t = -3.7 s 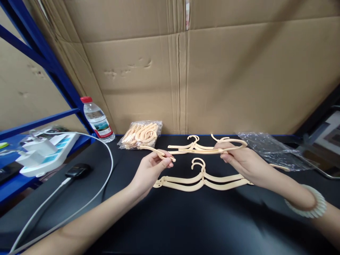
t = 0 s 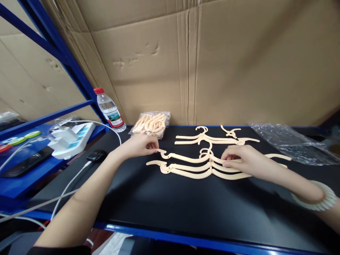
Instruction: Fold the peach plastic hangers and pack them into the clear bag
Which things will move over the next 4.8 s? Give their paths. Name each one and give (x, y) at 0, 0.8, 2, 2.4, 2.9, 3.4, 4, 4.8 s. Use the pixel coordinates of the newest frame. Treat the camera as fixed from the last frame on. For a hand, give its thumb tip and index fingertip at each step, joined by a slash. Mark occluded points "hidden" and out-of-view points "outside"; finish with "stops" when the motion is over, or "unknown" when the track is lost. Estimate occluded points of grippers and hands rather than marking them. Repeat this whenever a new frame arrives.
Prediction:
peach hanger end piece: (158, 151) (164, 154) (165, 156) (166, 157) stops
left hand: (158, 152)/(158, 153) (174, 158)/(177, 152) (166, 150)/(171, 155) (166, 153)/(173, 161) (162, 155)/(170, 164) (162, 153)/(175, 158) (167, 143)/(173, 147) (169, 145)/(174, 149)
right hand: (223, 162)/(224, 166) (233, 159)/(227, 163) (273, 156)/(253, 161) (278, 157)/(258, 166) (273, 160)/(257, 168) (268, 153)/(251, 155) (261, 132)/(253, 134) (247, 129)/(240, 129)

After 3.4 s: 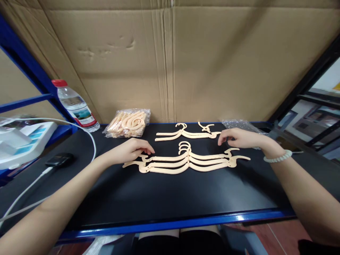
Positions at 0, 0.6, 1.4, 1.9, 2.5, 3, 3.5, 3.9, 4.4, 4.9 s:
peach plastic hanger: (182, 134) (182, 134) (182, 134) (182, 134) (182, 134) (180, 133) (185, 133) (200, 124) (204, 135) (205, 136)
peach hanger end piece: (207, 127) (207, 127) (207, 127) (207, 128) (172, 137) (152, 136) (148, 136) (147, 136) stops
left hand: (141, 151)/(154, 155) (145, 141)/(151, 145) (147, 143)/(153, 146) (151, 146)/(158, 150) (167, 145)/(173, 140) (158, 142)/(155, 144) (158, 140)/(155, 139) (159, 141)/(156, 138) (159, 145)/(155, 145) (157, 145)/(154, 146)
right hand: (231, 144)/(219, 147) (227, 127)/(222, 129) (217, 125)/(212, 125) (207, 126)/(208, 126) (179, 124)/(179, 130) (187, 134)/(188, 136) (192, 137)/(194, 138) (201, 129)/(195, 125) (202, 137)/(206, 149) (204, 137)/(206, 149)

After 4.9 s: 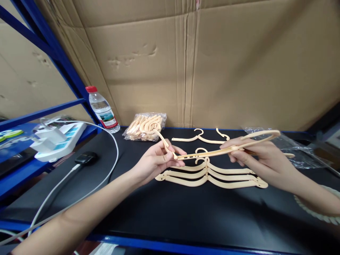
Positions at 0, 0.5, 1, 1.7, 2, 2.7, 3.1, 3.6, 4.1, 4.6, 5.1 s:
peach plastic hanger: (234, 149) (229, 153) (222, 157) (226, 155) (226, 154) (231, 149) (231, 148) (230, 148) (217, 140) (214, 144) (208, 157)
peach hanger end piece: (166, 144) (165, 147) (160, 147) (157, 150) (157, 153) (156, 155) (153, 159) (155, 150) (157, 139) (162, 144) (159, 153)
left hand: (178, 154)/(173, 154) (179, 158)/(170, 158) (175, 156)/(167, 154) (178, 155)/(167, 157) (179, 157)/(168, 160) (181, 160)/(174, 159) (179, 157)/(174, 158) (180, 157)/(175, 158) (168, 138)/(167, 141) (161, 145)/(159, 142) (157, 151)/(157, 154)
right hand: (234, 150)/(236, 164) (228, 156)/(230, 168) (222, 159)/(216, 166) (227, 158)/(224, 168) (227, 157)/(224, 166) (230, 151)/(231, 164) (229, 150)/(231, 165) (229, 150)/(225, 155) (227, 150)/(228, 153) (222, 154)/(225, 157) (220, 161)/(220, 166)

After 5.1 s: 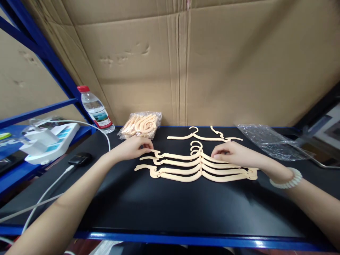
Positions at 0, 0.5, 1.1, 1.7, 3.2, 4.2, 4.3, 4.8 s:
left hand: (152, 150)/(152, 152) (163, 148)/(168, 147) (170, 156)/(173, 159) (169, 153)/(173, 156) (164, 145)/(166, 144) (167, 149)/(170, 148) (166, 149)/(170, 148) (167, 150)/(172, 150)
right hand: (213, 157)/(213, 162) (227, 155)/(219, 158) (235, 154)/(225, 159) (230, 154)/(224, 159) (241, 130)/(239, 133) (217, 132)/(222, 134) (216, 133)/(221, 134) (214, 126)/(219, 129)

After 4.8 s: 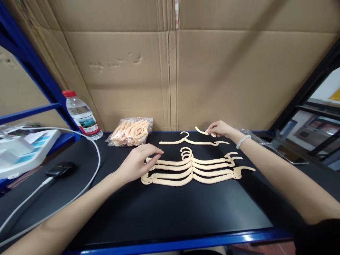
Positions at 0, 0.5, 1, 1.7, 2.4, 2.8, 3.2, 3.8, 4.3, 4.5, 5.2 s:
peach plastic hanger: (185, 139) (185, 139) (184, 139) (192, 136) (211, 146) (213, 150) (211, 153) (208, 157) (198, 169) (208, 161) (213, 154)
peach hanger end piece: (205, 132) (169, 154) (150, 144) (149, 147) (153, 148) (154, 150) (155, 151) (151, 152) (148, 157) (146, 148) (150, 147)
left hand: (159, 156)/(163, 156) (171, 164)/(173, 147) (158, 144)/(157, 148) (162, 151)/(158, 147) (168, 155)/(166, 157) (167, 156)/(162, 159) (168, 160)/(162, 162) (167, 161)/(158, 164) (171, 162)/(165, 167) (167, 155)/(162, 156) (167, 159)/(162, 154)
right hand: (203, 131)/(208, 134) (175, 153)/(174, 145) (187, 135)/(189, 137) (200, 140)/(196, 138) (211, 148)/(214, 158) (214, 151)/(217, 162) (211, 155)/(215, 165) (208, 159)/(204, 167) (200, 170)/(205, 185) (208, 167)/(204, 175) (214, 156)/(209, 162)

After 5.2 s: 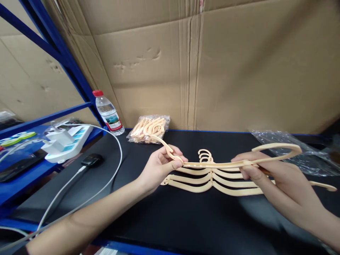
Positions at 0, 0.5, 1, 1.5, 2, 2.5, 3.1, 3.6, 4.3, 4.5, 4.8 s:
peach plastic hanger: (244, 164) (246, 166) (244, 168) (242, 170) (245, 170) (238, 158) (214, 144) (210, 154) (212, 158) stops
peach hanger end piece: (168, 148) (170, 153) (171, 155) (172, 156) (167, 157) (166, 158) (163, 137) (163, 150) (163, 153) (173, 157) hidden
left hand: (186, 162)/(179, 156) (187, 167)/(184, 167) (186, 169)/(183, 169) (185, 173)/(182, 171) (189, 170)/(181, 170) (191, 168)/(184, 165) (161, 136)/(160, 137) (163, 150)/(164, 151) (159, 148)/(163, 151) (184, 166)/(183, 150) (196, 197)/(194, 154)
right hand: (246, 167)/(238, 173) (246, 169)/(236, 172) (245, 171)/(235, 176) (245, 173)/(242, 184) (246, 175)/(233, 174) (239, 160)/(239, 171) (234, 153)/(231, 156) (231, 158)/(228, 162) (243, 160)/(230, 165) (233, 162)/(223, 156) (222, 173)/(215, 156)

